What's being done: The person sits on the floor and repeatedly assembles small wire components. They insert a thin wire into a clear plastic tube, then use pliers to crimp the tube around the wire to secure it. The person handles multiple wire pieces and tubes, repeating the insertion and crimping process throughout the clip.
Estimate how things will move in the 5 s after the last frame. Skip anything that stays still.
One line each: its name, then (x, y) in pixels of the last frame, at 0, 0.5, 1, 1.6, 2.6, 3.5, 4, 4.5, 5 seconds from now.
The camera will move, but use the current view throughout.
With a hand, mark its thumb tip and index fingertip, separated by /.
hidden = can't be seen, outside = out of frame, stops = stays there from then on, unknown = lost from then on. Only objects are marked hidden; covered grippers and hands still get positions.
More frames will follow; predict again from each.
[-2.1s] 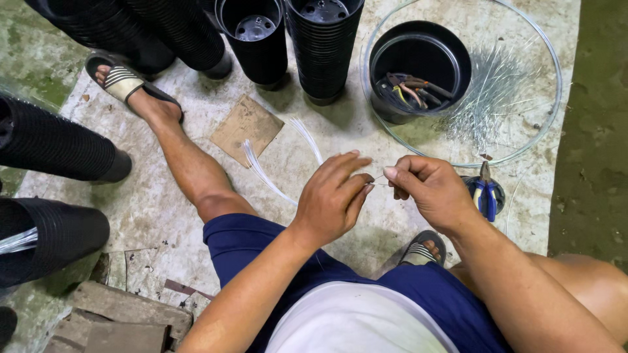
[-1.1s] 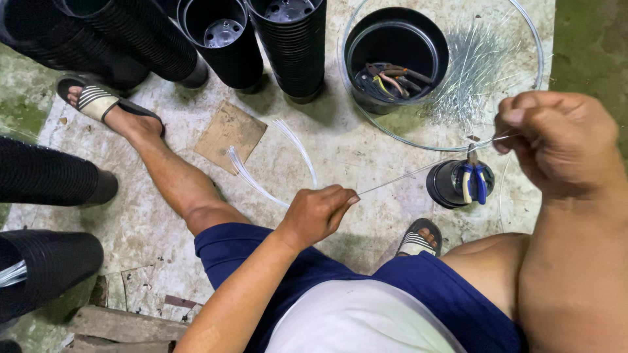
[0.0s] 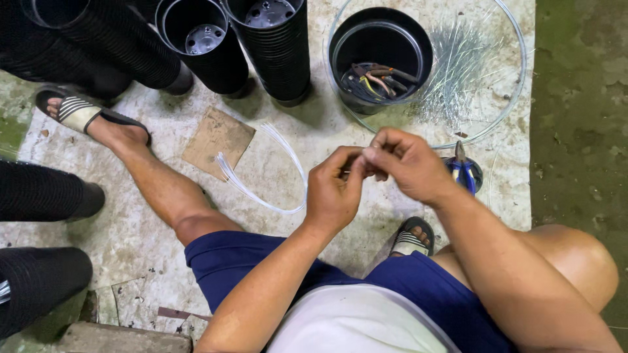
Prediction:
long thin silver wire: (363, 160) (358, 147) (341, 158) (353, 171) (343, 159) (339, 144) (343, 153) (342, 153) (338, 159)
short silver wire piece: hidden hidden hidden (422, 106) hidden (343, 160) (344, 165) (351, 155) (346, 158)
left hand: (365, 158)/(367, 152) (354, 155)/(359, 152) (336, 168)/(341, 165) (346, 182)/(350, 179) (337, 170)/(341, 165) (332, 154)/(333, 149) (336, 164)/(341, 159) (338, 165)/(332, 150) (330, 167)/(328, 159)
right hand: (369, 151)/(371, 158) (365, 138)/(367, 147) (446, 101)/(451, 88) (423, 103)/(423, 115) (516, 77)/(518, 78) (356, 154)/(354, 151) (360, 150)/(353, 146) (363, 142)/(361, 144) (363, 149)/(354, 150)

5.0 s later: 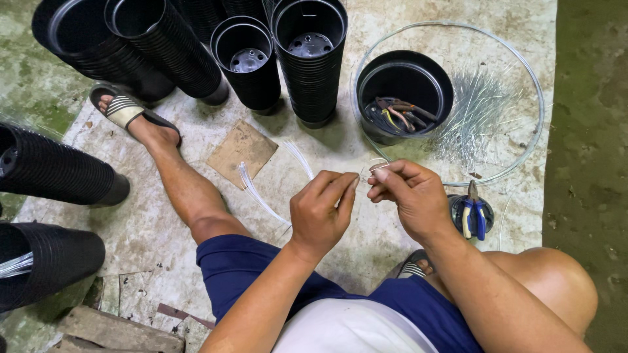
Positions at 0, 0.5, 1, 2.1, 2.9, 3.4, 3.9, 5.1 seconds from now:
long thin silver wire: (361, 177) (361, 186) (360, 192) (360, 197) (359, 199) (364, 193) (363, 192) (361, 198)
short silver wire piece: (367, 178) (366, 186) (365, 193) (362, 200) (361, 201) (366, 189) (367, 191) (363, 201)
left hand: (354, 184)/(354, 176) (355, 193)/(356, 186) (354, 200)/(357, 191) (357, 206)/(359, 200) (355, 209)/(359, 203) (358, 199)/(362, 197) (360, 199)/(360, 192) (357, 203)/(358, 201)
right hand: (384, 172)/(376, 172) (382, 179)/(374, 180) (380, 185)/(377, 184) (373, 195)/(372, 196) (374, 197)/(370, 197) (370, 200)/(371, 194) (377, 204)/(371, 195) (370, 209)/(368, 205)

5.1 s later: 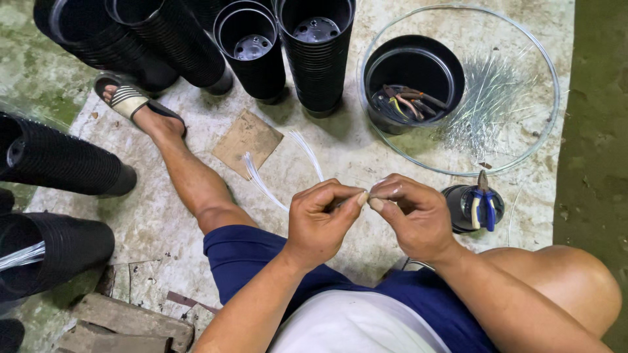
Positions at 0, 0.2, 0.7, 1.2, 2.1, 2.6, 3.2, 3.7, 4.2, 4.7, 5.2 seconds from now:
long thin silver wire: (367, 194) (369, 188) (366, 189) (373, 199) (366, 197) (355, 190) (367, 209) (374, 229) (373, 230) (359, 215) (360, 217)
short silver wire piece: (369, 197) (372, 189) (369, 190) (375, 199) (368, 198) (363, 192) (369, 210) (376, 230) (376, 232) (362, 214) (362, 217)
left hand: (363, 200)/(365, 198) (364, 192)/(364, 190) (362, 194)/(363, 184) (367, 207)/(368, 200) (360, 204)/(362, 194) (348, 198)/(350, 189) (360, 214)/(362, 210) (367, 233)/(370, 228) (362, 239)/(368, 231) (351, 220)/(353, 215) (354, 226)/(355, 218)
right hand: (377, 205)/(374, 202) (377, 199)/(376, 195) (374, 197)/(373, 192) (379, 203)/(379, 197) (373, 205)/(371, 207) (382, 210)/(386, 206) (375, 216)/(374, 207) (384, 228)/(379, 230) (375, 227)/(380, 239) (370, 223)/(369, 209) (367, 224)/(369, 213)

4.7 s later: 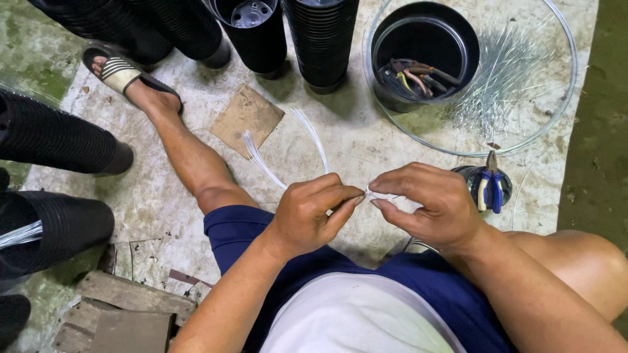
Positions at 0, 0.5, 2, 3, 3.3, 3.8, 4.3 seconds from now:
left hand: (357, 200)/(359, 194) (360, 206)/(361, 198) (366, 203)/(366, 203) (361, 207)/(362, 203) (363, 206)/(362, 204) (362, 213)/(363, 207) (346, 190)/(341, 180)
right hand: (377, 203)/(376, 188) (374, 204)/(376, 193) (377, 206)/(378, 198) (377, 199)/(372, 204) (376, 201)/(374, 204) (377, 204)/(377, 206) (375, 192)/(379, 186)

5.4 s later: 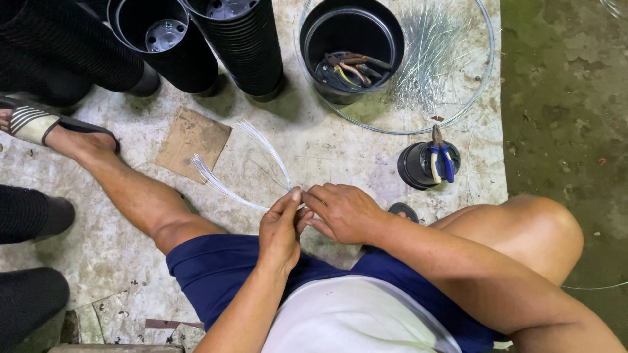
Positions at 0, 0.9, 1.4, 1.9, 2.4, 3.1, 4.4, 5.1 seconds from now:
long thin silver wire: (286, 186) (298, 202) (303, 175) (306, 217) (316, 219) hidden (342, 111) (305, 105)
pliers with blue and cream handles: (439, 151) (440, 137) (440, 138) (357, 159) hidden hidden (356, 154) (326, 206)
left hand: (295, 196)/(302, 192) (306, 219)/(310, 215) (298, 226)/(298, 217) (304, 225)/(305, 219) (312, 231)/(314, 228) (323, 222)/(324, 218) (297, 200)/(296, 190) (255, 218)/(242, 202)
right hand: (313, 225)/(303, 194) (431, 164)/(443, 151) (433, 161)/(461, 143) (368, 171)/(366, 156) outside outside (318, 173)/(321, 161) (325, 223)/(321, 213)

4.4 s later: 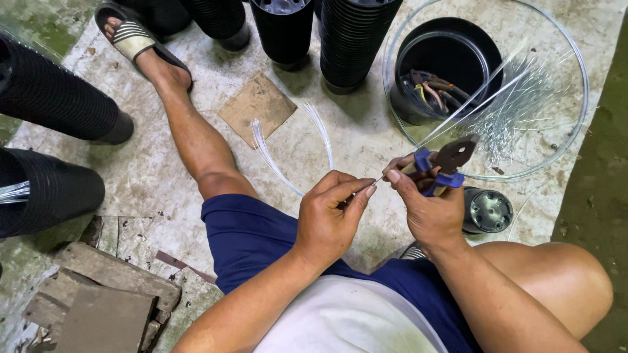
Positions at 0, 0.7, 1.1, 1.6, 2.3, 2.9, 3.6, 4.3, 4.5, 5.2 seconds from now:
long thin silver wire: (446, 126) (434, 105) (426, 112) (412, 115) (403, 122) (399, 122) (387, 125) (386, 124) (388, 125) (394, 125)
pliers with blue and cream handles: (440, 170) (391, 206) (379, 208) stops
left hand: (370, 191)/(372, 181) (332, 192)/(335, 171) (336, 195)/(342, 169) (334, 200)/(341, 174) (336, 194)/(341, 172) (341, 196)/(343, 175) (341, 194)/(343, 175) (346, 194)/(343, 175) (344, 193)/(341, 175) (344, 188)/(342, 182)
right hand: (393, 175)/(400, 165) (381, 223)/(378, 213) (371, 227)/(366, 208) (372, 229)/(375, 223) (375, 226)/(380, 219) (376, 225)/(380, 217) (372, 228)/(366, 213) (376, 225)/(378, 214) (375, 225)/(376, 214) (372, 229)/(370, 213)

